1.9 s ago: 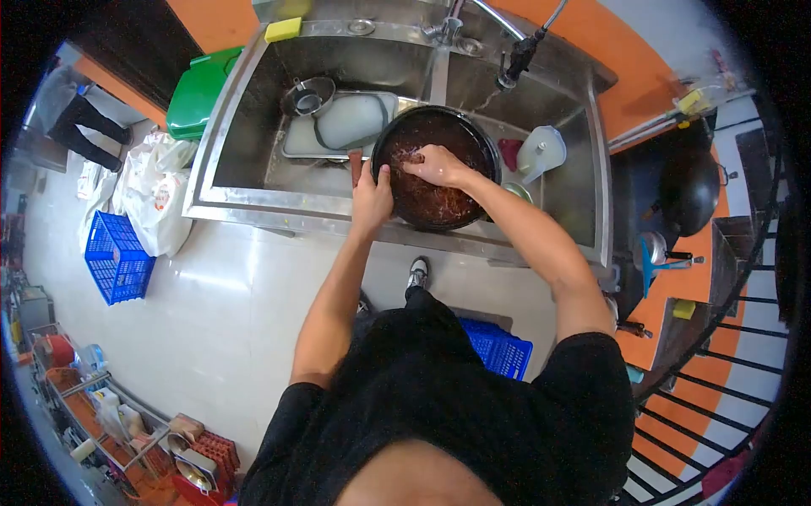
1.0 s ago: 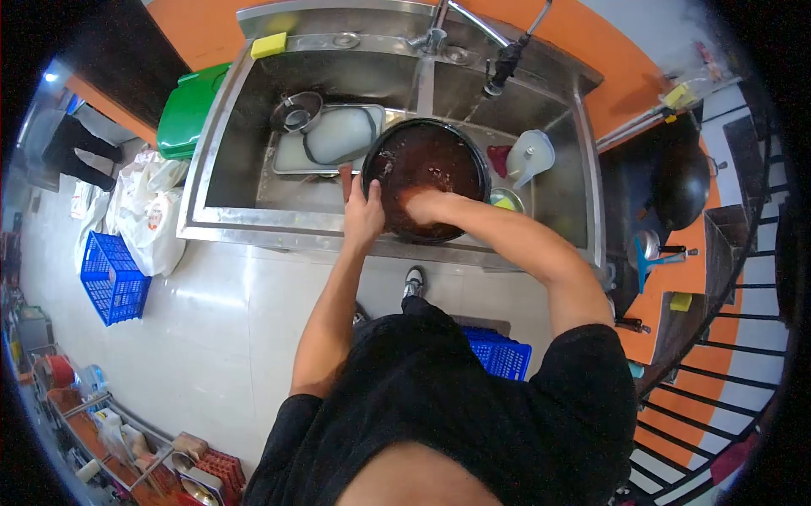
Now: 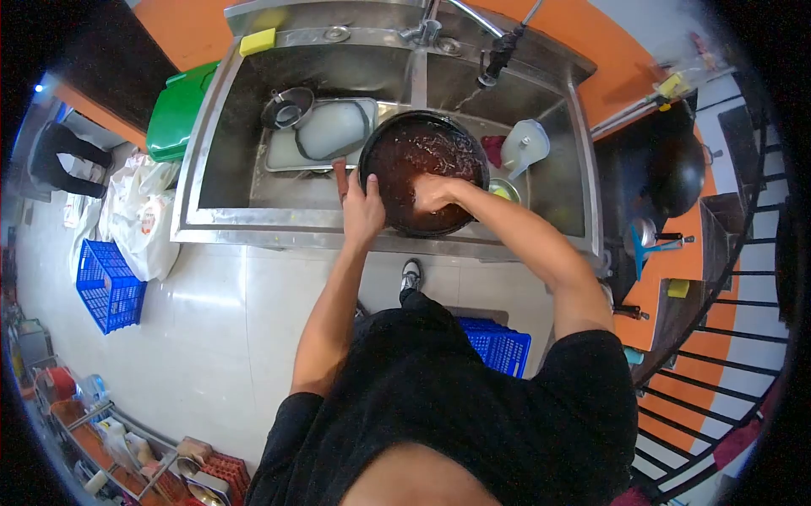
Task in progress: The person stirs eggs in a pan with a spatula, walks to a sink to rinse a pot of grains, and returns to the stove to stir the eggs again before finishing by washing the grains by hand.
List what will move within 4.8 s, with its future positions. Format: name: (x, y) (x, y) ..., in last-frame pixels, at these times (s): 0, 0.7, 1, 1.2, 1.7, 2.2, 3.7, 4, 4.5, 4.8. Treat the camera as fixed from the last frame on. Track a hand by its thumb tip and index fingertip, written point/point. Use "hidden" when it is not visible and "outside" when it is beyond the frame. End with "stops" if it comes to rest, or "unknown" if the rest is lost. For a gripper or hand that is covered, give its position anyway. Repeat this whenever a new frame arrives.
black pot of grains: (423, 173) (423, 175) (423, 173) (420, 174) (420, 172) (391, 152) (393, 142) (395, 138) (390, 127) (380, 121)
left hand: (372, 173)/(360, 162) (372, 176)/(363, 161) (372, 177)/(362, 162) (369, 185)/(356, 166) (362, 184)/(357, 166) (330, 120)/(337, 132) (328, 135)/(337, 131) (328, 138)/(337, 132) (329, 124)/(335, 122) (337, 133)/(331, 130)
right hand: (417, 210)/(419, 201) (408, 192)/(399, 155) (417, 198)/(408, 165) (442, 178)/(433, 174) (468, 183)/(450, 179) (440, 176)/(426, 163) (407, 140)/(405, 136) (406, 134)/(409, 127) (409, 128)/(419, 121) (407, 123)/(418, 119)

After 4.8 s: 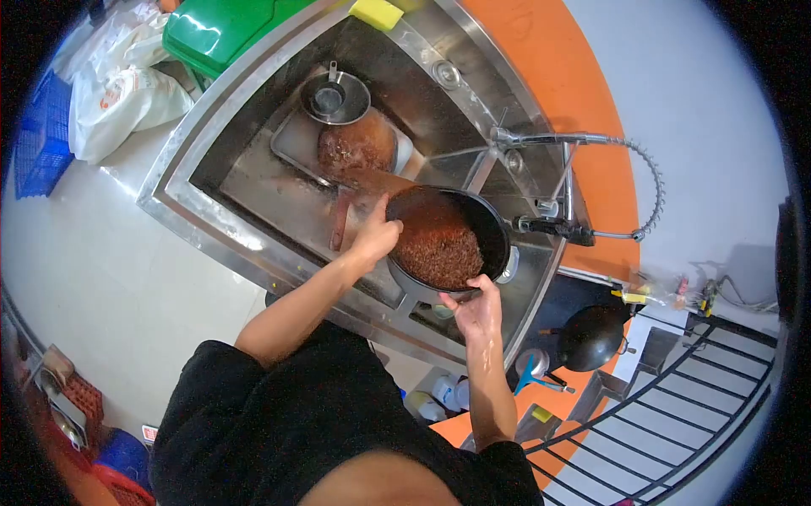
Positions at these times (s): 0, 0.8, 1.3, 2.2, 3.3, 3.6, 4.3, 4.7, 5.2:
right hand: (472, 278)/(474, 263) (476, 271)/(471, 260) (474, 271)/(470, 258) (470, 277)/(466, 261) (477, 271)/(494, 264) unknown

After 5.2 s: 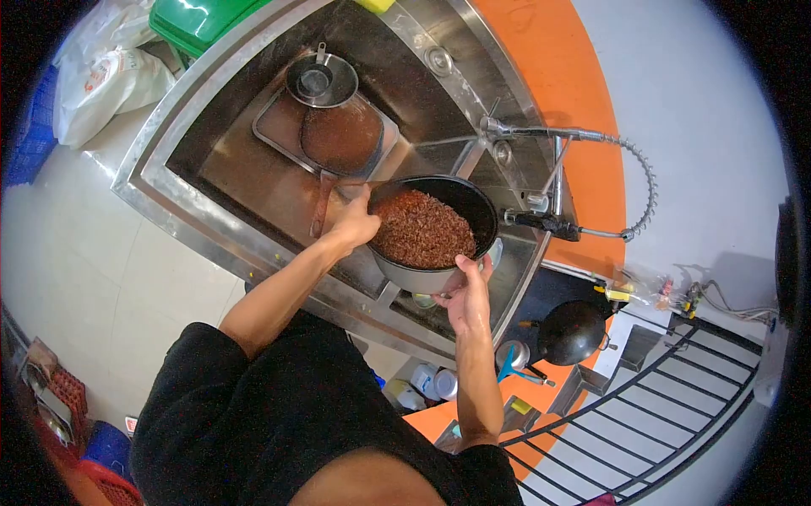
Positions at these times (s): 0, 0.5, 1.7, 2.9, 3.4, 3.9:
black pot of grains: (432, 231) (444, 237) (441, 200) (453, 208) hidden hidden
left hand: (372, 213)/(364, 182) (384, 218)/(376, 180) (191, 408)/(179, 400) (248, 443)/(246, 445) unknown
right hand: (463, 256)/(482, 253) (471, 274)/(479, 258) (439, 225)/(442, 227) (463, 219)/(462, 214) unknown

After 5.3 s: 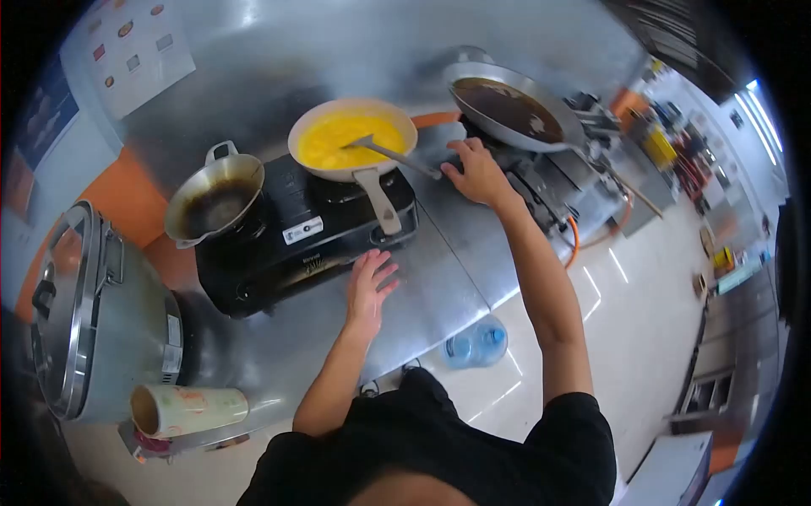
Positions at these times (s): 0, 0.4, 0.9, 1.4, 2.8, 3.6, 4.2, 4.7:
grey slotted spatula: (387, 153) (383, 121) (377, 132) (357, 114) (363, 115) (333, 123) (329, 140) (343, 118)
left hand: (368, 253)/(379, 250) (378, 196)/(386, 188) (386, 196)/(386, 191) stops
right hand: (449, 163)/(454, 142) (416, 130)/(404, 123) (421, 136)/(414, 135) (384, 116)/(379, 114) (422, 94)/(420, 96) (359, 127)/(361, 125) (379, 132)/(381, 135) (368, 119)/(370, 121)

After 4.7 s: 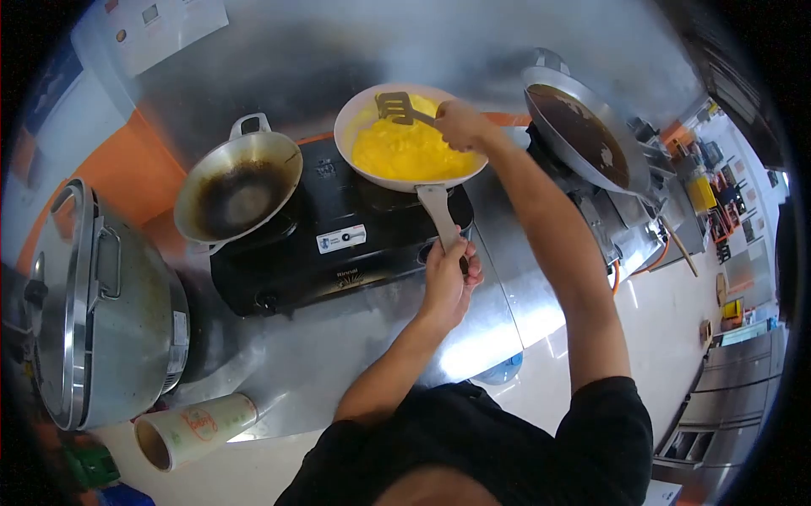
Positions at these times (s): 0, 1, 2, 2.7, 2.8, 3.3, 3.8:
grey slotted spatula: (413, 114) (455, 149) (474, 160) (438, 105) (450, 104) (418, 143) (439, 107)
right hand: (442, 120)/(442, 122) (454, 128)/(449, 123) (525, 150)/(520, 147) (479, 106)/(473, 99) (499, 98)/(493, 92) (455, 162)/(456, 161) (484, 102)/(485, 102)

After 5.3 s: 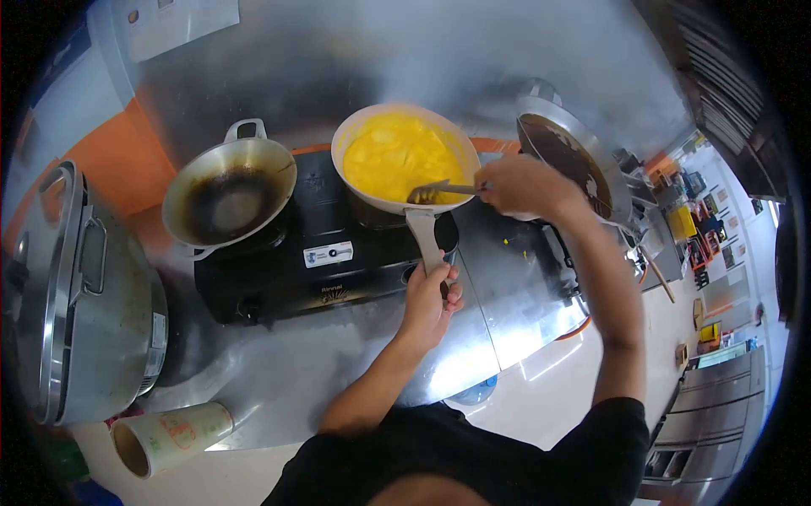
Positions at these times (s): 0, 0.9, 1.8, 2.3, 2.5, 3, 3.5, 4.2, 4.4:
beige frying pan with eggs: (405, 159) (412, 163) (421, 155) (417, 156) (415, 156) stops
grey slotted spatula: (445, 190) (454, 171) (426, 136) (490, 187) (447, 174) (459, 140) (414, 169) (456, 170) (422, 183)
right hand: (492, 193)/(487, 188) (483, 163)/(499, 153) (469, 147)/(454, 134) (540, 174)/(531, 175) (493, 190)/(488, 187) (507, 139)/(502, 137) (455, 187)/(453, 187) (533, 151)/(526, 151) (490, 180)/(480, 180)

